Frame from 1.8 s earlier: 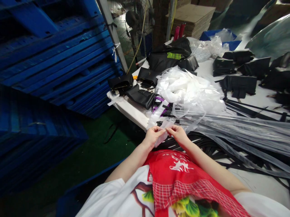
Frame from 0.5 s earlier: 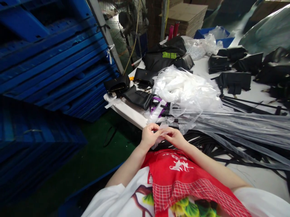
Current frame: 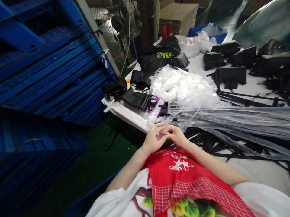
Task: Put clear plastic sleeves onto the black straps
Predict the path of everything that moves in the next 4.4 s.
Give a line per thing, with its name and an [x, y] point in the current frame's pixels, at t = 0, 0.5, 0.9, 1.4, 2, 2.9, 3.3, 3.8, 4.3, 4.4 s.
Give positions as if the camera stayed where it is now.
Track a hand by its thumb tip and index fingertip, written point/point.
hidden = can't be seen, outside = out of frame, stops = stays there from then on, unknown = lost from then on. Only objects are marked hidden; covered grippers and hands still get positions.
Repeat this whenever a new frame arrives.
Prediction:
clear plastic sleeve: [160, 134] [161, 133] [164, 132] [166, 132] [170, 145] [173, 135] [171, 134] [170, 134] [170, 135] [171, 132]
long black strap: hidden hidden hidden hidden hidden hidden hidden hidden [210, 154] [217, 147]
left hand: [167, 135]/[167, 128] [164, 130]/[166, 133] [169, 132]/[173, 130] [172, 138]/[166, 145] [177, 153]/[174, 157] [179, 147]/[175, 151] [179, 145]/[173, 149] [177, 145]/[172, 149] [178, 145]/[173, 149] [178, 144]/[173, 147]
right hand: [162, 132]/[163, 134] [161, 136]/[163, 137] [165, 137]/[166, 139] [175, 133]/[173, 129] [169, 139]/[168, 139] unknown

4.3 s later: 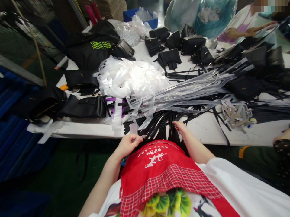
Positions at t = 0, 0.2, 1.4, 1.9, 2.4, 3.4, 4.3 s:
clear plastic sleeve: [134, 131] [133, 129] [107, 133] [114, 138] [121, 142] [135, 142] [127, 147]
long black strap: [174, 128] [176, 120] [147, 113] [157, 105] [155, 110] [150, 121] [164, 121]
left hand: [143, 138]/[142, 143] [143, 137]/[141, 142] [123, 141]/[126, 147] unknown
right hand: [172, 120]/[172, 123] [175, 108]/[174, 112] [136, 113]/[139, 117] [146, 107]/[145, 104] [146, 116]/[144, 113] [136, 133]/[135, 130] [173, 107]/[166, 116]

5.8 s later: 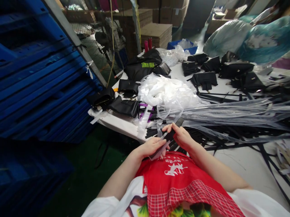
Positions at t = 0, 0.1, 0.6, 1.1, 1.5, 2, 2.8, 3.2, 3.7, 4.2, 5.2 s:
clear plastic sleeve: [157, 153] [157, 153] [159, 153] [157, 151] [153, 153] [164, 141] [155, 150] [161, 145] [156, 148] [151, 146] [152, 145]
long black strap: [170, 135] [168, 136] [170, 135] [172, 134] [174, 134] [169, 133] [170, 134] [168, 133] [176, 107] [174, 87] [180, 104]
left hand: [167, 140]/[169, 149] [167, 136]/[168, 146] [168, 136]/[167, 144] [164, 140]/[161, 148] [159, 142]/[154, 151] [166, 134]/[164, 144] [159, 141]/[158, 150] [163, 137]/[163, 146] [164, 125]/[165, 137] [162, 107]/[165, 118] [164, 119]/[163, 131]
right hand: [172, 124]/[168, 133] [168, 127]/[161, 133] [176, 116]/[171, 120] [183, 115]/[182, 117] [190, 112]/[191, 114] [173, 117]/[172, 120] [181, 111]/[181, 114] [172, 114]/[172, 117] [165, 108]/[162, 113] [158, 93]/[145, 105] [207, 68]/[204, 60]

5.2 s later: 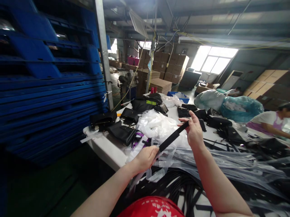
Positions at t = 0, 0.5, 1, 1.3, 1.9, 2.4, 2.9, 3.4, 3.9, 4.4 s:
clear plastic sleeve: [145, 172] [142, 175] [142, 175] [145, 171] [146, 138] [182, 144] [213, 153] [207, 156] [204, 157] [205, 159]
long black strap: [172, 137] [166, 141] [161, 144] [160, 146] [145, 139] [182, 145] [213, 154] [207, 157] [204, 158] [205, 160]
left hand: [159, 147]/[156, 159] [161, 144]/[159, 156] [162, 144]/[160, 154] [165, 142]/[163, 153] unknown
right hand: [189, 117]/[188, 112] [171, 131]/[168, 126] [163, 134]/[158, 132] [167, 132]/[160, 131] [176, 182]/[169, 176] unknown

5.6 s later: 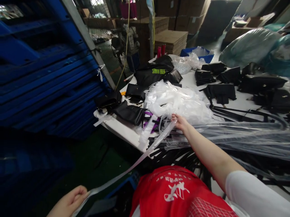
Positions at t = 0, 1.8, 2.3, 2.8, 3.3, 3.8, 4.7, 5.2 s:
clear plastic sleeve: [136, 164] [161, 141] [136, 152] [95, 171] [143, 162] [137, 159] [144, 170] [145, 156]
right hand: [173, 115]/[172, 115] [174, 122]/[173, 126] unknown

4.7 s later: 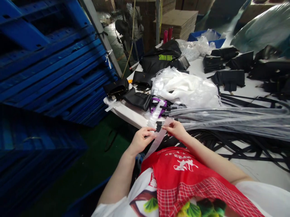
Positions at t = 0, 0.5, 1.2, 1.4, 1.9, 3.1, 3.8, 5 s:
clear plastic sleeve: [158, 139] [158, 129] [159, 130] [160, 131] [161, 133] [173, 136] [175, 133] [177, 144]
long black strap: hidden hidden hidden hidden hidden hidden [204, 150] [197, 121]
left hand: [155, 136]/[155, 138] [163, 131]/[162, 132] [165, 132]/[165, 131] [160, 129]/[158, 121] [162, 129]/[159, 131] [177, 135]/[178, 137] [181, 134]/[175, 135] [186, 147]/[178, 148]
right hand: [162, 128]/[164, 128] [164, 138]/[161, 128] [159, 138]/[157, 138] [161, 134]/[157, 136] [160, 135]/[158, 136] [168, 138]/[168, 138] [200, 151]/[201, 154] [216, 90]/[215, 93]

